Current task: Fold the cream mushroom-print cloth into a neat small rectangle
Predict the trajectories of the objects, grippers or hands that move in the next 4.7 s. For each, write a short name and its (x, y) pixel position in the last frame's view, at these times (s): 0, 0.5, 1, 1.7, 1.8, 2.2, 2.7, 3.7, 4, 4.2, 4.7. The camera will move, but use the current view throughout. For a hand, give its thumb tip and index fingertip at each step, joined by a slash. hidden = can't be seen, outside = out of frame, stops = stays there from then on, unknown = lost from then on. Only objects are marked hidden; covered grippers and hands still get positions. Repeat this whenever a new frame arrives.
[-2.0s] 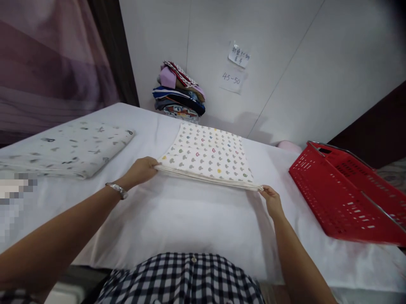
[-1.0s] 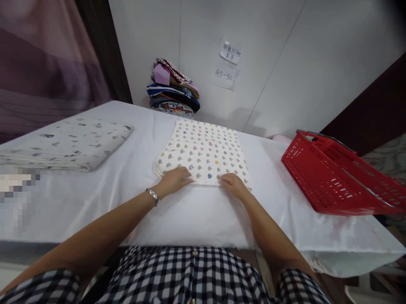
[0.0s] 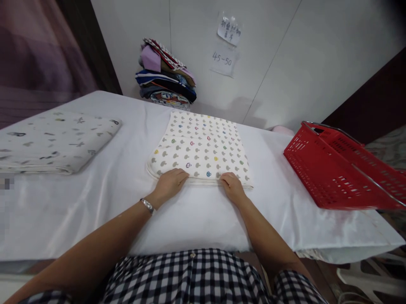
left hand: (188, 177)/(190, 178) (193, 180)/(198, 182) (200, 177)/(203, 180) (201, 179)/(203, 181) (201, 179)/(203, 183) (202, 179)/(205, 176) (202, 180)/(205, 181) (202, 178)/(200, 184) (199, 181)/(199, 185) (198, 180)/(203, 180) (197, 167)/(199, 170)
right hand: (222, 179)/(217, 181) (221, 177)/(218, 178) (221, 179)/(216, 178) (221, 180)/(217, 179) (221, 182)/(218, 183) (221, 184)/(218, 185) (221, 184)/(216, 184) (221, 184)/(217, 185) (220, 185)/(216, 186) (221, 186)/(215, 183) (230, 175)/(222, 172)

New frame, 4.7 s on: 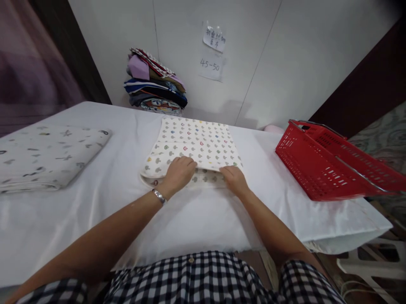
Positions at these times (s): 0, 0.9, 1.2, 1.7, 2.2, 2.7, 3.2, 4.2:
left hand: (191, 171)/(193, 174) (189, 185)/(193, 184) (189, 183)/(191, 184) stops
right hand: (224, 176)/(217, 174) (225, 184)/(219, 183) (225, 182)/(220, 180) (249, 186)/(243, 181) (248, 188)/(244, 182) (247, 176)/(245, 176) (244, 184)/(247, 186) (247, 171)/(251, 173)

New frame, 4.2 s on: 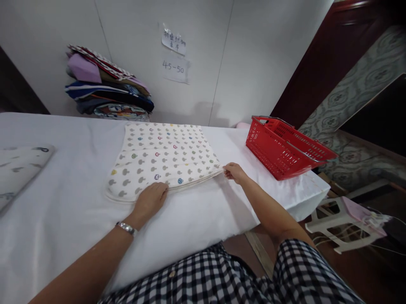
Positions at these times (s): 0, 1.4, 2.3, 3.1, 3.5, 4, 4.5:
left hand: (166, 190)/(166, 192) (167, 187)/(169, 186) (162, 186)/(171, 185) (180, 186)/(180, 192) (182, 182)/(187, 182) (181, 189)/(181, 191) (179, 192)/(182, 190)
right hand: (223, 167)/(226, 168) (219, 175)/(217, 176) (203, 180)/(193, 176) (203, 178)/(192, 174) (201, 177)/(193, 173) (200, 183)/(194, 182) (201, 184)/(198, 187)

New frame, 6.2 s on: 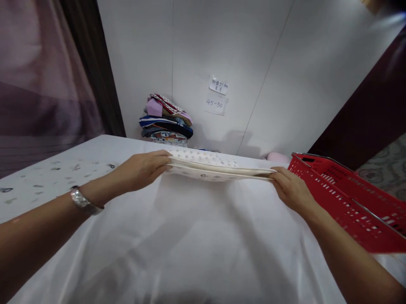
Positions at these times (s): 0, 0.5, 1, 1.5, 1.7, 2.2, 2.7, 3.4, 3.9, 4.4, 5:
cream mushroom-print cloth: (209, 165) (200, 185) (204, 143) (199, 173) (196, 183) (193, 209) (202, 144) (197, 181) (196, 189) stops
right hand: (267, 182)/(261, 182) (265, 200)/(260, 203) (267, 123)/(265, 120) (253, 195)/(246, 195) (245, 222)/(237, 218) (266, 261)/(257, 257) (270, 129)/(266, 127) (248, 208)/(239, 205) (247, 230)/(239, 225) (242, 231)/(235, 225) (226, 229)/(219, 224)

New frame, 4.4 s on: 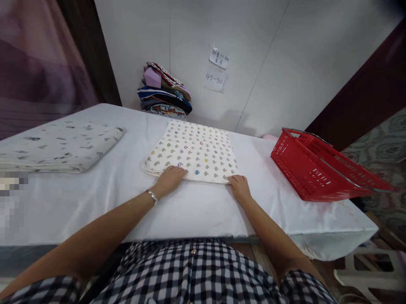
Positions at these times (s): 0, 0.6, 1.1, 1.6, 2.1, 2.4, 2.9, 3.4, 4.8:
left hand: (181, 176)/(188, 175) (195, 178)/(195, 179) (196, 178)/(196, 178) (195, 176)/(198, 177) (194, 177)/(195, 180) (193, 177)/(194, 180) (191, 170)/(195, 171) (188, 177)/(192, 180) (186, 178)/(188, 182)
right hand: (232, 183)/(227, 179) (220, 181)/(215, 178) (208, 180)/(204, 178) (210, 178)/(205, 177) (209, 180)/(205, 181) (214, 179)/(210, 178) (229, 176)/(224, 175) (225, 181)/(220, 181) (226, 181)/(223, 181)

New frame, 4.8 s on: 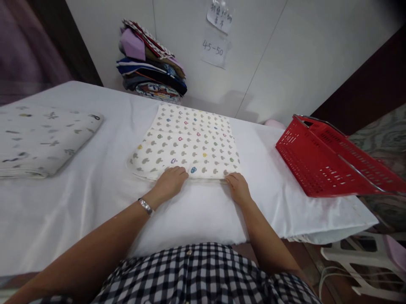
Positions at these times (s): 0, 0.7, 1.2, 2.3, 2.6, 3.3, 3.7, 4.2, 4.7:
left hand: (181, 178)/(183, 181) (186, 181)/(187, 182) (188, 180)/(189, 181) stops
right hand: (227, 179)/(223, 178) (227, 181)/(222, 179) (249, 181)/(246, 179) (240, 180)/(242, 185) (239, 180)/(242, 187) (240, 180)/(241, 180) (226, 183)/(223, 182) (224, 180)/(220, 179) (220, 181)/(216, 180)

